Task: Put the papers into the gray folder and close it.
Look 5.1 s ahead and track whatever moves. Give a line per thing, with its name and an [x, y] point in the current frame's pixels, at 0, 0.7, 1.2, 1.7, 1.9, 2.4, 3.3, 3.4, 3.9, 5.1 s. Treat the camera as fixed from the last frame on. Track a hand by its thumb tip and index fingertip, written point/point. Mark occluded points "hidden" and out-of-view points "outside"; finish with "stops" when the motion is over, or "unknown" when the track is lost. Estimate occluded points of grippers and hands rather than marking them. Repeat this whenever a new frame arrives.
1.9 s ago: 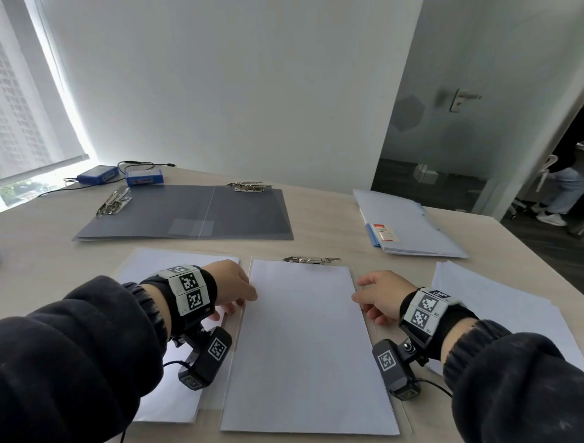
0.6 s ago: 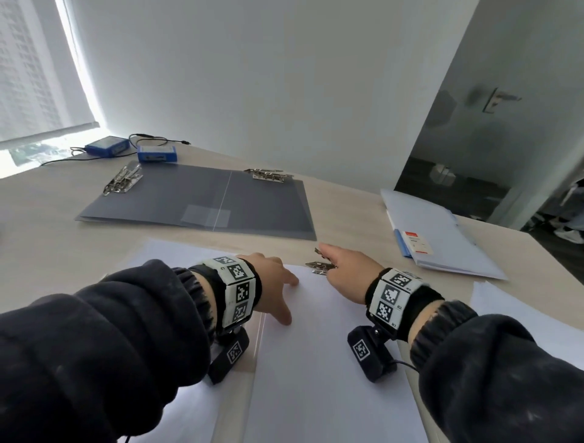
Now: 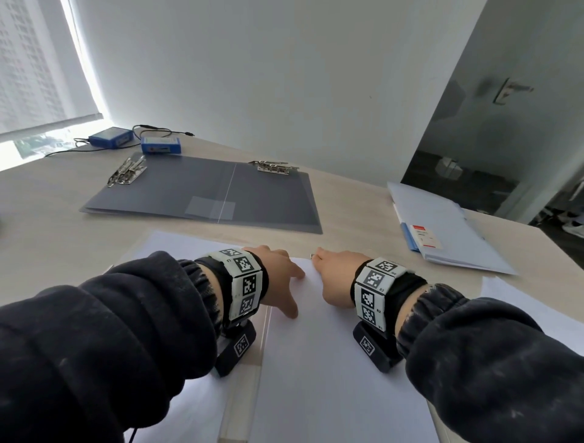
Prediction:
translucent white clip folder: [259, 349] [259, 349] [259, 349] [263, 350] [271, 336] [371, 232] [542, 278] [583, 277] [559, 284] [481, 233]
bunch of white paper sheets: [333, 352] [333, 352] [333, 352] [335, 347] [337, 335] [448, 260] [549, 306] [541, 360] hidden hidden
left hand: [302, 312]/[307, 273] [300, 313]/[304, 273] [313, 359]/[314, 298] [309, 365]/[310, 306] [312, 345]/[309, 298] [353, 273]/[337, 301] [449, 270]/[480, 259] [463, 283]/[469, 268] [466, 289]/[465, 287] [473, 289]/[474, 286]
right hand: [331, 282]/[320, 268] [354, 277]/[350, 257] [416, 316]/[411, 302] [406, 348]/[390, 341] [408, 369]/[390, 326] [502, 311]/[512, 269] outside outside outside outside

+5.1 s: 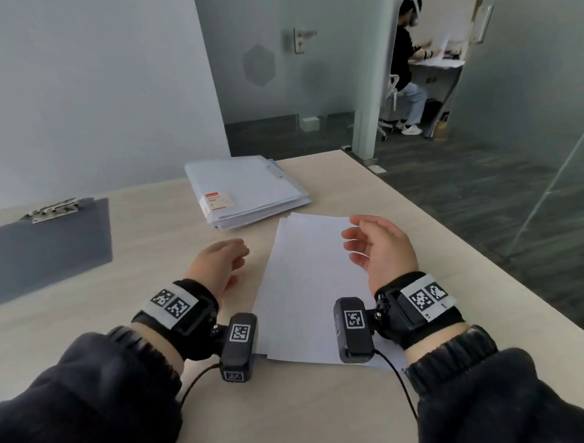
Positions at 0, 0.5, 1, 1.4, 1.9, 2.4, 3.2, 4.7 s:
bunch of white paper sheets: [315, 283] [333, 287] [339, 294] [340, 296] [344, 300] [352, 306] [352, 308] [355, 218]
left hand: [240, 244]/[244, 239] [298, 285]/[295, 278] [306, 292]/[290, 266] [297, 284]/[279, 262] [295, 284]/[281, 264] [297, 282]/[293, 276] [298, 285]/[289, 269] [290, 247]/[290, 225]
right hand: [360, 229]/[347, 223] [414, 259]/[408, 254] [406, 270]/[400, 271] [402, 263]/[397, 271] [402, 260]/[399, 273] [396, 271]/[394, 276] [403, 275]/[403, 279] [386, 239]/[387, 225]

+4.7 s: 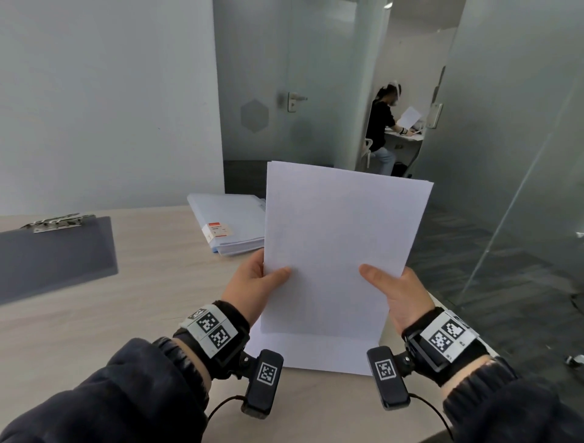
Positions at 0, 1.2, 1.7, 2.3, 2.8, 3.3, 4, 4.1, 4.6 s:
gray clip folder: [50, 258] [50, 258] outside [64, 349] [86, 325] stops
bunch of white paper sheets: [338, 251] [263, 233] [178, 238] [130, 250] [19, 338] outside outside stops
left hand: [288, 269]/[289, 252] [212, 226]/[224, 233] [24, 299]/[15, 300] outside outside outside outside stops
right hand: [358, 267]/[359, 258] [309, 262]/[302, 256] [222, 264]/[214, 261] [172, 276]/[165, 273] [81, 336]/[74, 335] [59, 344]/[52, 344] [47, 358]/[46, 357] [46, 354]/[45, 354] [87, 344]/[71, 334]

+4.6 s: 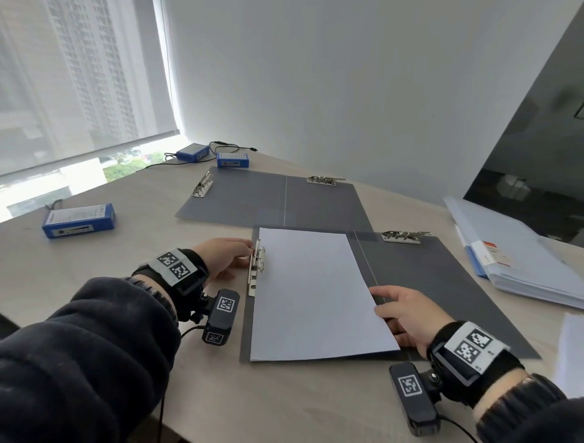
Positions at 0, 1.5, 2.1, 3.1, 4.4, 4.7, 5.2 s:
bunch of white paper sheets: [312, 292] [311, 289] [311, 289] [321, 273] stops
left hand: [248, 252]/[256, 247] [241, 248]/[254, 237] [255, 254]/[258, 253] [261, 289]/[247, 266] outside outside outside
right hand: [376, 312]/[364, 295] [376, 313]/[368, 301] [376, 313]/[367, 302] [375, 314]/[367, 303] outside outside outside

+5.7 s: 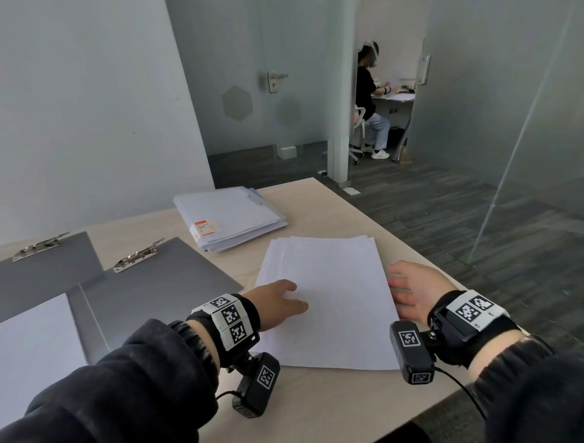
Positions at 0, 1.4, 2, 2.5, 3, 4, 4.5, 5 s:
gray clip folder: [100, 324] [100, 324] [100, 324] [94, 324] [46, 412] [67, 404] stops
bunch of white paper sheets: [35, 352] [35, 352] [35, 352] outside outside outside stops
bunch of white paper sheets: [327, 300] [333, 233] [336, 236] [299, 234] [165, 286] [146, 370] [148, 364] [148, 364]
left hand: [305, 302]/[294, 285] [288, 256]/[289, 239] [289, 261]/[294, 253] [155, 309]/[161, 300] [51, 377]/[89, 344] [69, 376]/[78, 372] [72, 349]/[72, 349] [99, 338]/[100, 312]
right hand: [390, 270]/[385, 270] [361, 249]/[360, 241] [361, 257]/[358, 250] [322, 250]/[317, 252] [196, 288]/[191, 288] [199, 317]/[198, 317] [199, 311]/[193, 308] [160, 291]/[163, 294]

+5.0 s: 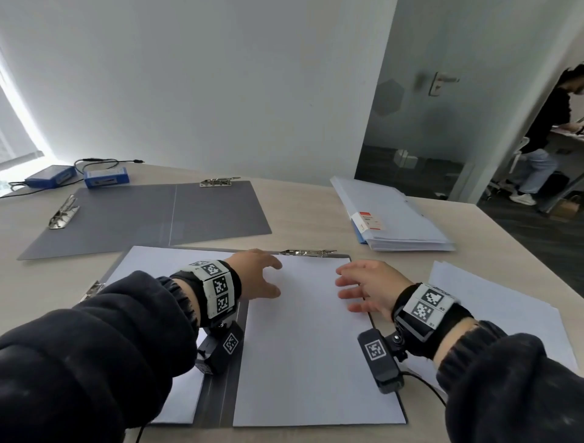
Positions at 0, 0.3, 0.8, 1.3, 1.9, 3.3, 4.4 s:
gray clip folder: [235, 331] [235, 331] [235, 331] [235, 331] [235, 331] [281, 252] [415, 262]
bunch of white paper sheets: [164, 279] [164, 279] [164, 279] [164, 279] [164, 279] [205, 241] [390, 311]
bunch of white paper sheets: [312, 336] [312, 336] [312, 336] [312, 336] [312, 336] [355, 252] [398, 323]
left hand: [280, 291]/[278, 265] [284, 300]/[282, 273] [285, 292]/[282, 274] [284, 290]/[282, 273] [285, 288]/[279, 268] [267, 277]/[271, 287] [357, 312]/[338, 257]
right hand: [341, 272]/[338, 274] [335, 257]/[333, 251] [302, 250]/[290, 231] [304, 260]/[279, 246] [335, 265]/[324, 252] [400, 286]/[395, 256] [462, 256]/[446, 265]

